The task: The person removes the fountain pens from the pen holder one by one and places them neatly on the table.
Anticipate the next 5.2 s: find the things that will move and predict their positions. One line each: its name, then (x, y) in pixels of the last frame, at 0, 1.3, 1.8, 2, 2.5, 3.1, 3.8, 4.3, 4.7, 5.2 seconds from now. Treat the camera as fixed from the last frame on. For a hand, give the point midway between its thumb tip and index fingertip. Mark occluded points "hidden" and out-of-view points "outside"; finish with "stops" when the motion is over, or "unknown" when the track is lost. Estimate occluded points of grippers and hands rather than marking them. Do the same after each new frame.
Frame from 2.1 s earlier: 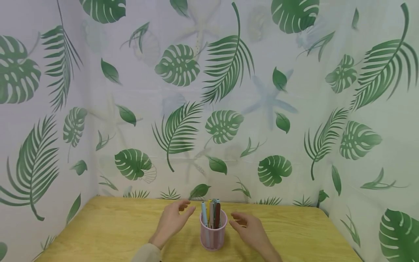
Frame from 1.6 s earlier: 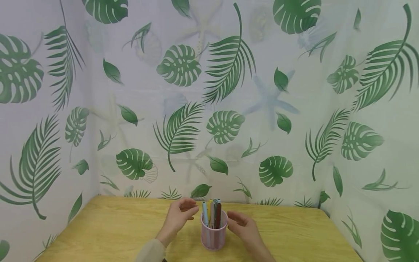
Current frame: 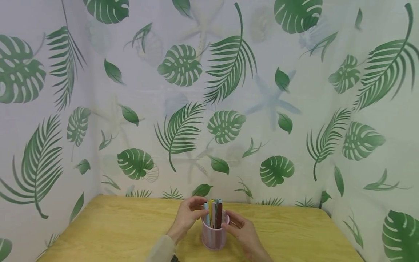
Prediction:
light blue fountain pen: (208, 219) (206, 214) (204, 207) (200, 202) (194, 200) (193, 207) (187, 217) (186, 222) stops
left hand: (214, 199) (212, 191) (208, 183) (204, 178) (200, 175) (198, 182) (195, 191) (195, 196) (194, 198) (196, 201)

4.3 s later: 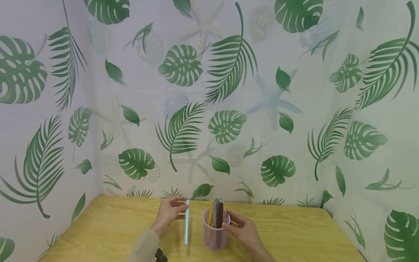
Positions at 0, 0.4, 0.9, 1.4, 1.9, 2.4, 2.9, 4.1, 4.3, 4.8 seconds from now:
light blue fountain pen: (187, 222) (188, 222) (188, 225) (186, 232) (184, 239) (185, 236) (185, 235) stops
left hand: (196, 196) (195, 198) (196, 201) (196, 208) (196, 214) (196, 213) (195, 211) stops

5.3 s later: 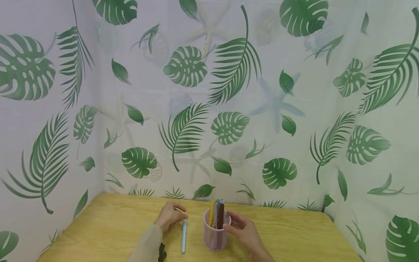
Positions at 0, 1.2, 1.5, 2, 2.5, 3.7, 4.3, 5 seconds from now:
left hand: (195, 207) (212, 196) (215, 197) (223, 199) (226, 200) (223, 202) stops

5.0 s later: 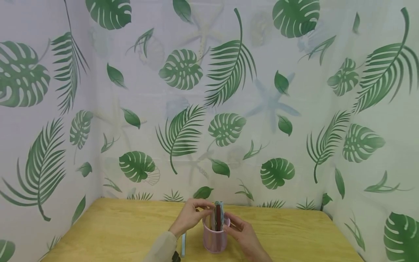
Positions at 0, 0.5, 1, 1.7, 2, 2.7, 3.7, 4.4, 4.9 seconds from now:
pale pink fountain pen: hidden hidden hidden hidden hidden (212, 219) (207, 210) (205, 206) (204, 202)
left hand: (220, 201) (221, 202) (219, 201) (221, 202) (221, 203) (219, 200) (214, 185) (211, 182) (208, 178)

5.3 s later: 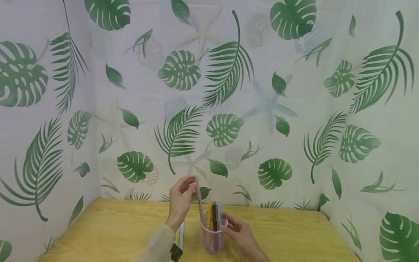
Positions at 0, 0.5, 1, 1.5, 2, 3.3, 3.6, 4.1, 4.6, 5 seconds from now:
pale pink fountain pen: (200, 200) (195, 204) (191, 209) (187, 210) (184, 213) (177, 220) (176, 223) (173, 230) (171, 234) (171, 235)
left hand: (203, 176) (201, 181) (199, 185) (194, 187) (192, 189) (187, 196) (187, 199) (185, 207) (183, 211) (182, 212)

